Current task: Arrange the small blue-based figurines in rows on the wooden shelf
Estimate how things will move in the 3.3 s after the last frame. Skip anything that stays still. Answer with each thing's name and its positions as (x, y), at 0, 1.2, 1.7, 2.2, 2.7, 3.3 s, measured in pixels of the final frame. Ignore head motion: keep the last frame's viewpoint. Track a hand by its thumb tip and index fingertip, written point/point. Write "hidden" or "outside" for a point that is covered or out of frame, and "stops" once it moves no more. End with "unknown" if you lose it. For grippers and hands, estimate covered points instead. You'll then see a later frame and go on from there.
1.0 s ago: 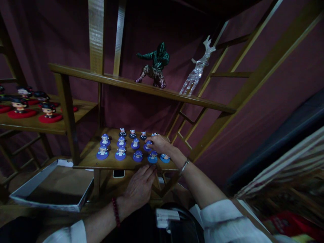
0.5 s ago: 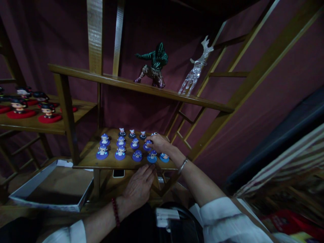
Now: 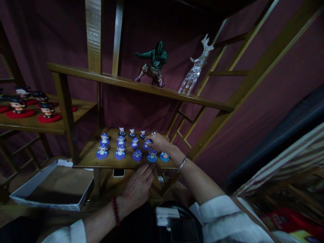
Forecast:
left hand: (144, 183)/(157, 171) (146, 183)/(157, 171) (143, 188)/(153, 175) (132, 190)/(143, 177) (125, 193)/(140, 178) (115, 186)/(126, 177)
right hand: (147, 145)/(144, 140) (152, 155)/(146, 151) (141, 157)/(138, 148) (137, 155)/(134, 149) (135, 155)/(133, 150) (128, 153)/(128, 144)

